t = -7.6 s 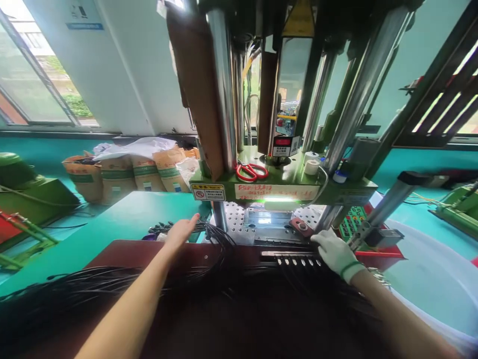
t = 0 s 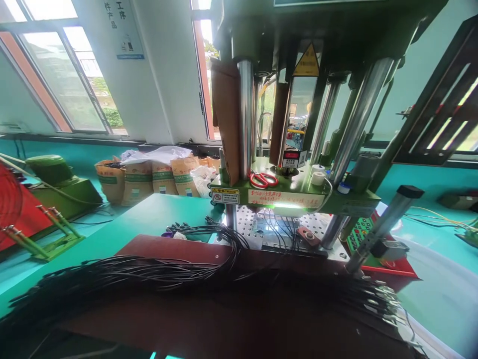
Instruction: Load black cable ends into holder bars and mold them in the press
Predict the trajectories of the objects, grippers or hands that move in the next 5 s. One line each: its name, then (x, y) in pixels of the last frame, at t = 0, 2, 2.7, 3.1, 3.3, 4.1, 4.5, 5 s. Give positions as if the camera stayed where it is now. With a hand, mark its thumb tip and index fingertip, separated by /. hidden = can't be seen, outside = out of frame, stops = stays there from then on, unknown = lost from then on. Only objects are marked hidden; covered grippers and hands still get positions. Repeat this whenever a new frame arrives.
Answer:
bunch of black cables with plug ends: hidden hidden hidden (326, 287) (329, 285) (334, 260) (328, 252) (336, 253)

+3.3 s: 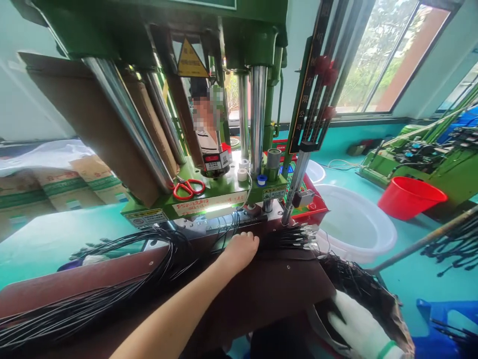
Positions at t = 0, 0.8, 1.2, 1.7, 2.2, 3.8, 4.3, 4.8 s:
bunch of black cables with plug ends: (267, 240) (262, 221) (255, 216) (262, 215) (267, 222) (276, 255) (286, 259) (291, 264)
left hand: (250, 246)/(252, 245) (247, 233)/(246, 242) (243, 230)/(239, 244) (249, 232)/(247, 242) (251, 236)/(247, 242) (278, 266)/(278, 280) (288, 266)/(285, 277) (289, 254)/(289, 276)
right hand: (334, 311)/(322, 291) (281, 254)/(278, 233) (274, 241)/(275, 257) (280, 224)/(277, 232) (286, 230)/(282, 231) (306, 245)/(292, 231) unknown

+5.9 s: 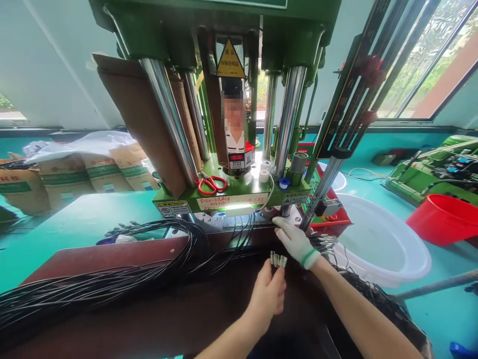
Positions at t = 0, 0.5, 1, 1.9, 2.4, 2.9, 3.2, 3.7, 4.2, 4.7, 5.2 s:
slotted metal holder bar: hidden (273, 238) (294, 257) (296, 255) (291, 254) (293, 254) (289, 256) (293, 256) (288, 254) (291, 252) (289, 256)
bunch of black cables with plug ends: (277, 265) (267, 261) (289, 276) (289, 275) (287, 275) (286, 271) (284, 270) (281, 270) (277, 266) (273, 264) (278, 269)
left hand: (288, 264)/(282, 271) (275, 256)/(273, 268) (303, 282)/(299, 283) (300, 282)/(301, 284) (295, 276)/(291, 284) (298, 276)/(290, 281) (296, 275)/(286, 281) (289, 266)/(282, 274) (282, 259)/(282, 271) (276, 253)/(275, 264) (281, 258)/(279, 274)
right hand: (279, 232)/(273, 223) (283, 245)/(280, 242) (310, 269)/(296, 264) (311, 272)/(302, 259) (307, 275)/(299, 260) (310, 273)/(300, 260) (306, 275)/(298, 261) (308, 273)/(300, 260) (305, 274)/(299, 262) (309, 274)/(302, 261) (309, 276)/(300, 263)

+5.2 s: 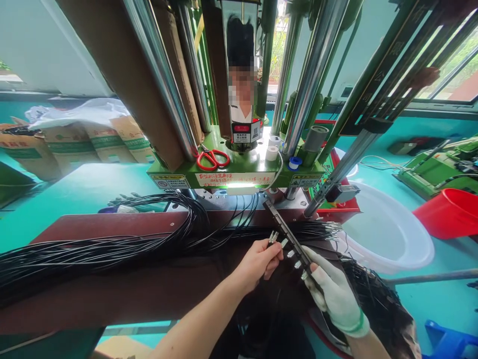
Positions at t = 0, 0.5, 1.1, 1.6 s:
left hand: (284, 243)/(280, 258) (282, 243)/(277, 257) (274, 238)/(273, 251) (275, 239)/(272, 250)

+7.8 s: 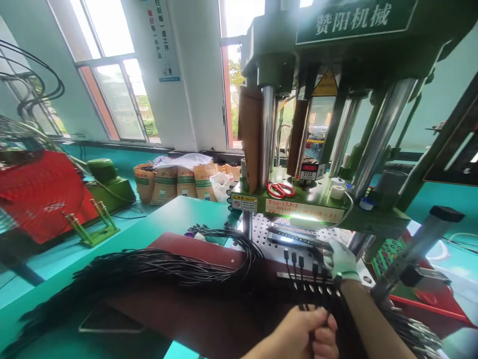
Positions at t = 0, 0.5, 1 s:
slotted metal holder bar: (300, 239) (311, 254) (305, 260)
bunch of black cables with plug ends: (309, 295) (193, 220) (212, 228)
left hand: (323, 305)/(325, 317) (200, 213)/(204, 216) (224, 221)/(217, 233)
right hand: (326, 237)/(327, 241) (340, 253)/(341, 254) (340, 271)/(335, 267)

